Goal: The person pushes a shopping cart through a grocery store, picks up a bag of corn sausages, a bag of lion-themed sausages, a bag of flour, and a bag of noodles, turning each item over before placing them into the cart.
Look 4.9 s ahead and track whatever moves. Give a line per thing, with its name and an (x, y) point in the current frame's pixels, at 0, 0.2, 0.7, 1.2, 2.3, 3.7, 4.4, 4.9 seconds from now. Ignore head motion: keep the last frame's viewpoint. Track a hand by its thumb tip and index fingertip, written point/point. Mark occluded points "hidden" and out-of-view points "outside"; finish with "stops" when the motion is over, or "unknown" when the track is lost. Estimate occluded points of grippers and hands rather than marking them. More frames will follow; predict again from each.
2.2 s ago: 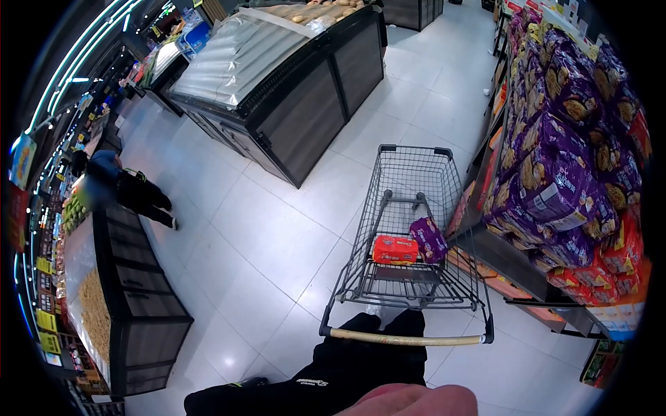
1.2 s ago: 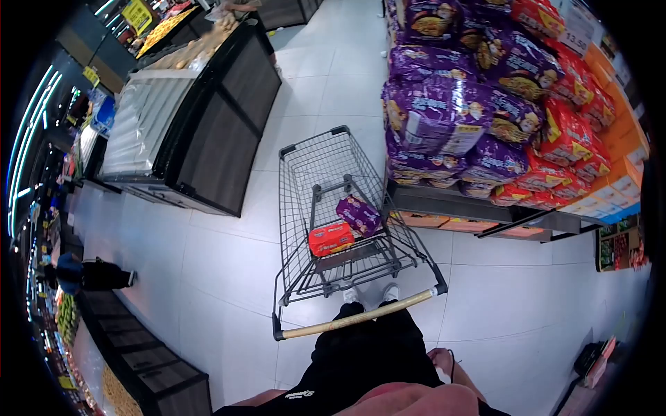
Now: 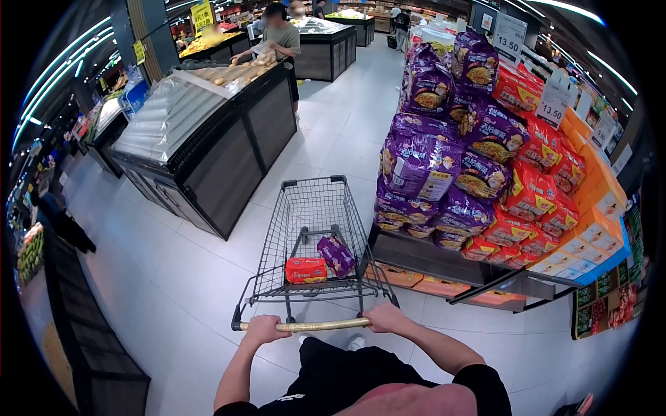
metal shopping cart: (315, 252) (314, 245) (308, 238) (303, 220) (300, 186) (271, 208) (264, 218) (261, 239)
purple instant noodle multipack: (336, 255) (333, 250) (324, 240) (320, 225) (312, 191) (281, 213) (270, 228) (264, 252)
left hand: (291, 335)/(277, 329) (283, 325)/(271, 319) (259, 292)/(254, 291) (249, 259)/(246, 257) (244, 193)/(243, 193) (190, 209)/(188, 207) (180, 217)/(181, 216) (167, 222)/(170, 219)
right hand: (370, 325)/(370, 321) (363, 317)/(363, 314) (338, 300)/(342, 295) (322, 266)/(325, 264) (305, 196)/(307, 196) (227, 236)/(229, 235) (202, 255)/(203, 255) (174, 268)/(175, 269)

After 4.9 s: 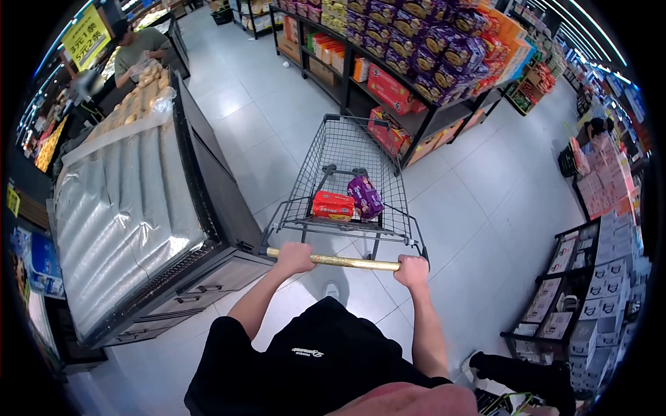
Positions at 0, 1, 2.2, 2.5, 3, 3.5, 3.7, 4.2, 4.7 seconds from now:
metal shopping cart: (349, 192) (412, 240) (499, 179) (515, 174) (527, 163) (530, 141) (533, 136) (538, 127) (543, 119)
purple instant noodle multipack: (365, 197) (427, 249) (504, 192) (519, 186) (531, 173) (534, 149) (536, 143) (542, 133) (546, 125)
left hand: (312, 263)/(306, 259) (349, 269)/(344, 269) (460, 180)/(460, 179) (480, 175)/(481, 173) (502, 168)/(503, 166) (511, 150)/(509, 148) (510, 138)/(506, 136) (516, 126)/(514, 125) (525, 118)/(524, 116)
right hand: (401, 267)/(401, 267) (415, 315)/(417, 312) (485, 228)/(488, 226) (504, 219)/(507, 216) (522, 205)/(524, 203) (534, 180)/(535, 179) (537, 175)/(537, 174) (542, 159)/(544, 158) (548, 148)/(549, 147)

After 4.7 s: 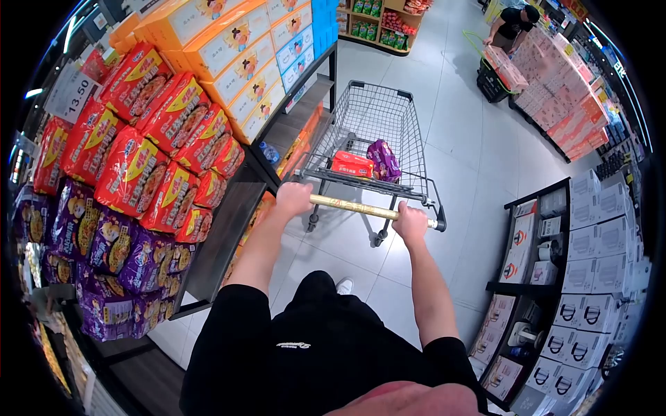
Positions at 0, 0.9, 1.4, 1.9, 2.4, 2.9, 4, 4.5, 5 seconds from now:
metal shopping cart: (368, 151) (377, 59) (388, 40) (390, 29) (374, 17) (369, 9) (370, 1) outside outside
purple instant noodle multipack: (383, 160) (381, 42) (401, 23) (405, 10) outside outside outside outside outside
left hand: (308, 200)/(305, 196) (344, 91)/(342, 89) (363, 70)/(360, 68) (378, 58)/(376, 60) (376, 40)/(375, 41) (373, 31)/(372, 32) (386, 15)/(382, 17) (392, 7)/(388, 10) (392, 3)/(390, 8)
right hand: (401, 218)/(403, 215) (415, 105)/(414, 97) (421, 74)/(421, 71) (426, 55)/(425, 53) (414, 38)/(413, 35) (406, 24)/(405, 22) (394, 10)/(393, 9) (391, 6)/(389, 6) outside

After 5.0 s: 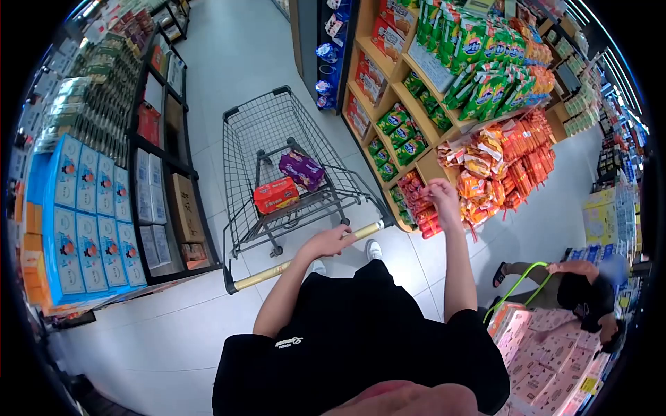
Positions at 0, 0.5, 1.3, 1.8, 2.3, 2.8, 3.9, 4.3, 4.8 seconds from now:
metal shopping cart: (286, 175) (314, 167) (335, 188) (381, 176) stops
purple instant noodle multipack: (301, 170) (375, 148) (388, 186) (480, 166) stops
green bag of corn sausages: hidden (483, 93) (507, 85) (437, 158) (372, 189) (403, 186) (413, 186) (418, 195) (395, 202)
left hand: (353, 238)/(347, 235) (377, 230)/(367, 232) (427, 210)/(416, 211) (425, 203)/(399, 189) (401, 207)/(391, 202) (426, 205)/(412, 197) (443, 207)/(421, 195) (447, 204)/(409, 191) (423, 205)/(394, 201)
right hand: (432, 185)/(430, 183) (491, 79)/(490, 72) (516, 61)/(514, 60) (452, 129)/(458, 128) (434, 146)/(432, 130) (434, 196)/(414, 181) (436, 194)/(420, 182) (437, 202)/(422, 192) (434, 212)/(416, 195)

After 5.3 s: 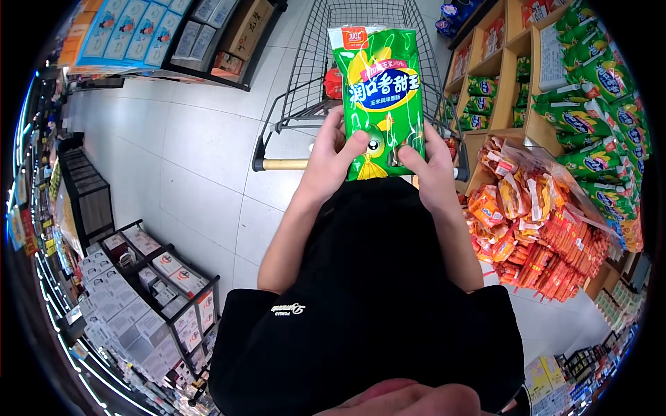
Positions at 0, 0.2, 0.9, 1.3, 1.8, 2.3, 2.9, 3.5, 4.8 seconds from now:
green bag of corn sausages: (381, 102) (378, 102) (381, 105) (385, 107) (387, 109) (393, 109) (381, 118) (439, 147) (353, 68)
left hand: (368, 132)/(358, 104) (370, 140)/(372, 125) (382, 152)/(386, 126) (386, 146)/(386, 132) (363, 139)/(374, 144) (361, 167)/(377, 148) (354, 124)/(360, 114) (422, 157)/(420, 126) (326, 131)/(331, 117)
right hand: (399, 146)/(398, 116) (400, 148)/(398, 117) (406, 154)/(395, 117) (413, 150)/(397, 119) (415, 155)/(404, 117) (424, 158)/(408, 117) (400, 173)/(402, 126) (477, 185)/(492, 128) (357, 55)/(361, 58)

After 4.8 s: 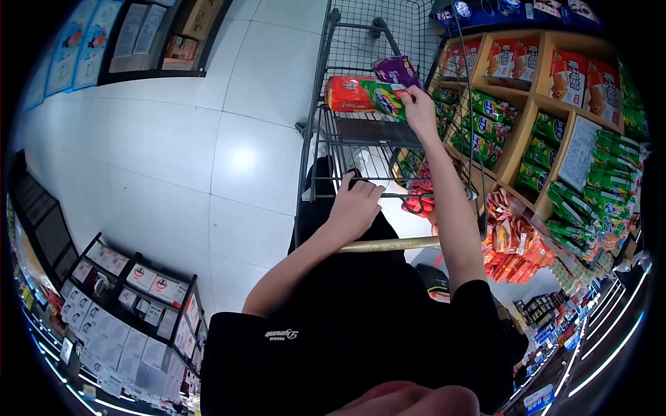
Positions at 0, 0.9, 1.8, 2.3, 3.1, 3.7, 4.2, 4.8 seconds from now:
metal shopping cart: (380, 99) (380, 99) (405, 127) (402, 128) (398, 114) stops
purple instant noodle multipack: (396, 73) (403, 81) (412, 96) stops
green bag of corn sausages: (386, 100) (358, 102) stops
red net bag of orange sausages: hidden hidden (520, 292) (512, 264) (531, 311) (519, 361) (518, 367) (518, 362)
left hand: (377, 208)/(381, 190) (376, 200)/(386, 192) (442, 245)/(435, 234) (438, 246)/(430, 238) (445, 253)/(444, 245) (504, 332)/(514, 338) (500, 346)/(499, 350) (496, 330)/(507, 340)
right hand: (401, 94)/(404, 96) (425, 96)/(423, 93) (510, 266)/(512, 263) (498, 264)/(511, 266) (519, 303)/(529, 300) (490, 325)/(518, 305) (493, 333)/(520, 300) (497, 336)/(517, 296)

